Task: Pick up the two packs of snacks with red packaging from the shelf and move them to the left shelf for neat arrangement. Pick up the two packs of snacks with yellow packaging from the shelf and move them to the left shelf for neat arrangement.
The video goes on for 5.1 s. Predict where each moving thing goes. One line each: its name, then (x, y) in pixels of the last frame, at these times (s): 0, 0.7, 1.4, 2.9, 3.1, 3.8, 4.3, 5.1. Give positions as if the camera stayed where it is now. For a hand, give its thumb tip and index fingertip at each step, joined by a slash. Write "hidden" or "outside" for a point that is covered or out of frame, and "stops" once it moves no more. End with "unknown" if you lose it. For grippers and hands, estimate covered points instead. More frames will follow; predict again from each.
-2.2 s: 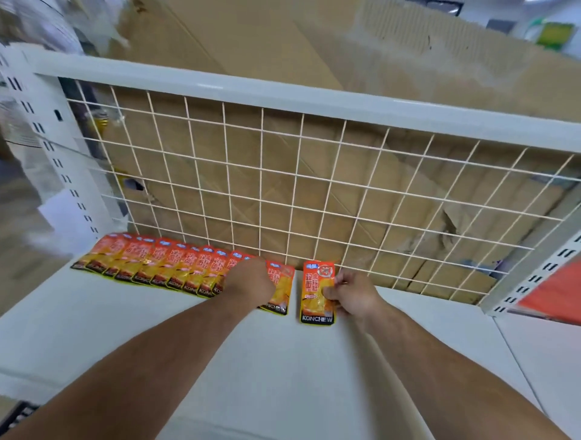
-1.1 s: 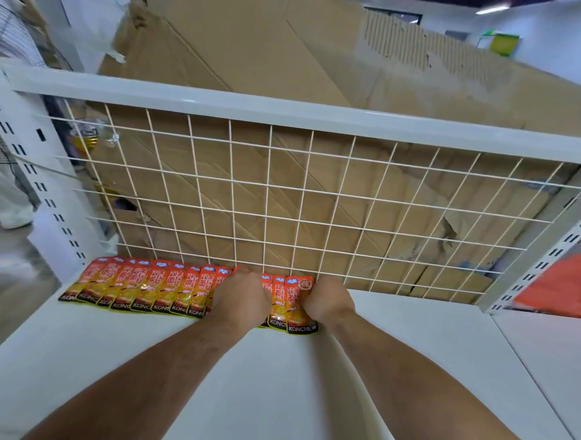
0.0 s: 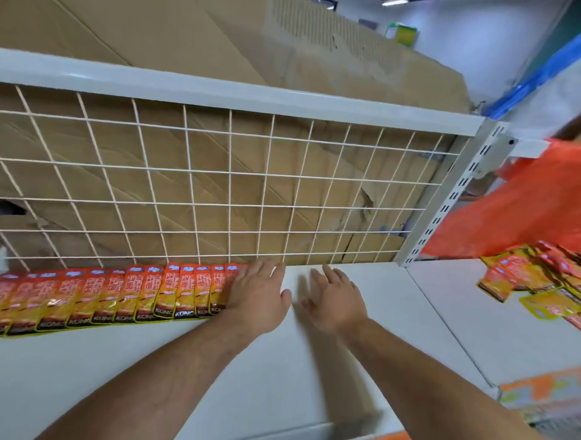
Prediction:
red snack pack: (245, 298) (286, 311) hidden hidden hidden hidden hidden hidden
red snack pack: (497, 282) (497, 282) (497, 282) (487, 281) (477, 289) (390, 348) (319, 336) (254, 283)
red snack pack: (521, 269) (521, 269) (521, 269) (512, 262) (496, 277) (423, 334) (346, 317) (304, 283)
left hand: (287, 287)/(281, 261) (483, 334)/(462, 301) (539, 311)/(517, 293) (495, 288)/(481, 289) (478, 297)/(476, 297) (390, 357)/(385, 357) (311, 346)/(309, 340) (249, 282)/(242, 291)
right hand: (299, 295)/(312, 266) (511, 347)/(516, 316) (568, 327)/(570, 306) (513, 257)/(528, 261) (492, 273)/(509, 273) (427, 331)/(432, 328) (355, 316)/(362, 311) (311, 282)/(318, 277)

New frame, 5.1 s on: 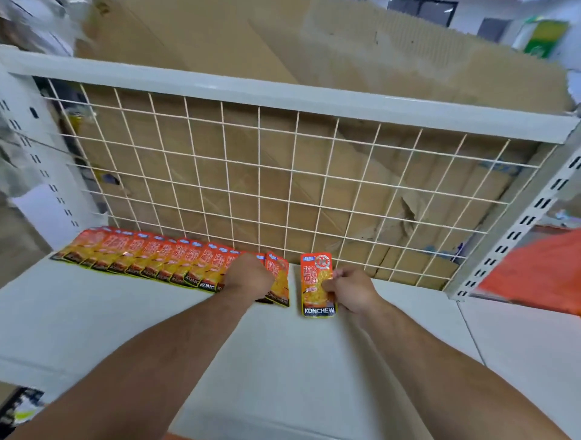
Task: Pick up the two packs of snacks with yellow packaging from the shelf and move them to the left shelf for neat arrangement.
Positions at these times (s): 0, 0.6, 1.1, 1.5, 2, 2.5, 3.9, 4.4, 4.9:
red snack pack: (317, 285) (305, 285) (291, 281) stops
left hand: (268, 273)/(260, 279) (270, 275)/(261, 270) (269, 262)/(261, 263) (269, 261)/(260, 261) (274, 263)/(265, 260) (299, 286)/(303, 260) outside outside outside
right hand: (326, 287)/(332, 282) (312, 287)/(316, 284) (299, 284)/(303, 281) (300, 276)/(302, 277) (297, 278)/(304, 281) (312, 295)/(330, 275) outside outside outside

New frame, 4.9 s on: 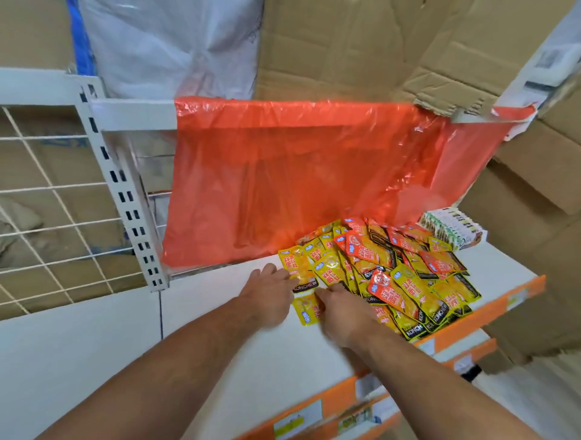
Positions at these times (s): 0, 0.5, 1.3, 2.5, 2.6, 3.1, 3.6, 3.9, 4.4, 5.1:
yellow snack pack: (298, 269) (280, 292) (242, 341) outside outside outside outside outside outside outside
yellow snack pack: (307, 308) (298, 322) (303, 322) (56, 392) (42, 389) (40, 344) (60, 326) (47, 337) (15, 344) (16, 347)
left hand: (291, 291)/(297, 278) (286, 304)/(282, 301) (240, 356)/(207, 324) outside outside outside outside outside outside outside
right hand: (327, 311)/(317, 288) (307, 332)/(318, 313) (318, 328)/(324, 317) (37, 411)/(46, 409) (19, 406)/(27, 404) (22, 350)/(31, 347) (39, 332)/(58, 330) (34, 338)/(40, 334) (10, 343)/(16, 346) (12, 341)/(25, 334)

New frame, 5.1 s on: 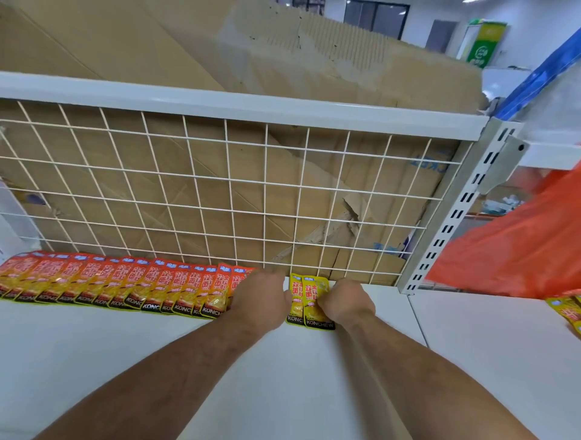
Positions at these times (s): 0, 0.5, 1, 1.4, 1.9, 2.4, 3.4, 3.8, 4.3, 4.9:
red snack pack: outside outside outside outside outside outside outside outside (437, 414) (331, 340)
yellow snack pack: outside outside outside outside outside outside outside outside (463, 404) (360, 336)
left hand: (289, 283)/(281, 275) (335, 313)/(334, 290) (449, 377)/(444, 341) outside outside outside outside outside (441, 420)/(442, 410) (328, 340)/(323, 337)
right hand: (327, 297)/(330, 296) (347, 328)/(364, 299) (475, 400)/(500, 369) outside outside outside outside outside (468, 414)/(467, 416) (371, 345)/(375, 337)

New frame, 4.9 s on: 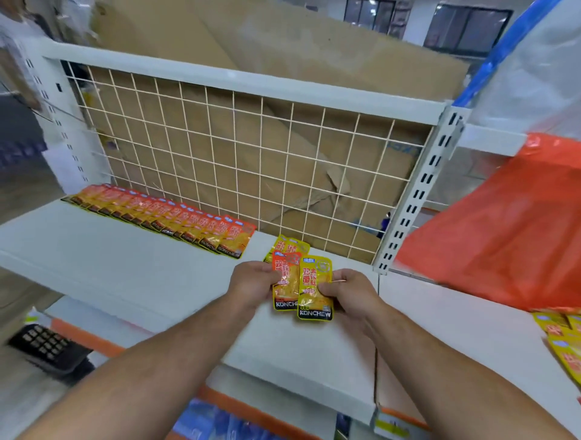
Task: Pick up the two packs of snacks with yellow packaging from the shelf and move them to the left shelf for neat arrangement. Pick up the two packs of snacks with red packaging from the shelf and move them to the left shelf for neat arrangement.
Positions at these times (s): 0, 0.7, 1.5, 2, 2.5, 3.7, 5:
red snack pack: (286, 281) (269, 249) (248, 244) (225, 240) (175, 238) (59, 201) (60, 199)
yellow snack pack: (315, 288) (304, 262) stops
left hand: (281, 278)/(278, 274) (264, 241)/(261, 235) (245, 232)/(246, 227) (222, 231)/(223, 225) (170, 230)/(171, 222) (64, 199)/(63, 194) (70, 196)/(74, 201)
right hand: (316, 291)/(322, 286) (308, 258)/(316, 260) (309, 243)/(309, 250) (253, 243)/(265, 234) (202, 236)/(208, 231) (92, 200)/(106, 194) (98, 205)/(111, 198)

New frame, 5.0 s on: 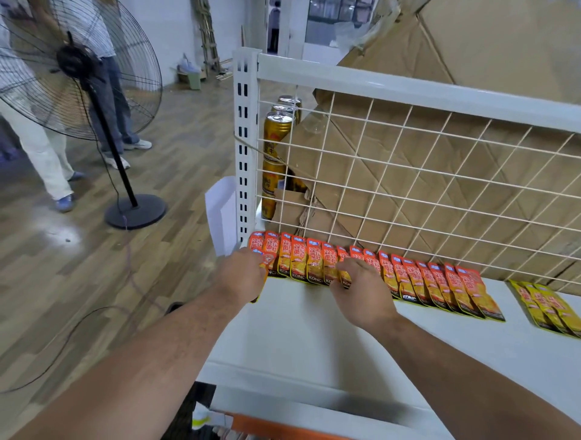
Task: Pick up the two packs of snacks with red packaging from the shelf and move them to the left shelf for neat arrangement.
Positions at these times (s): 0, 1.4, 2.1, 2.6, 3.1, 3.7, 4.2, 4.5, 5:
left hand: (260, 263)/(260, 267) (369, 293)/(365, 260) outside outside outside outside outside outside outside
right hand: (335, 278)/(335, 264) (398, 310)/(409, 282) outside outside outside outside outside outside outside

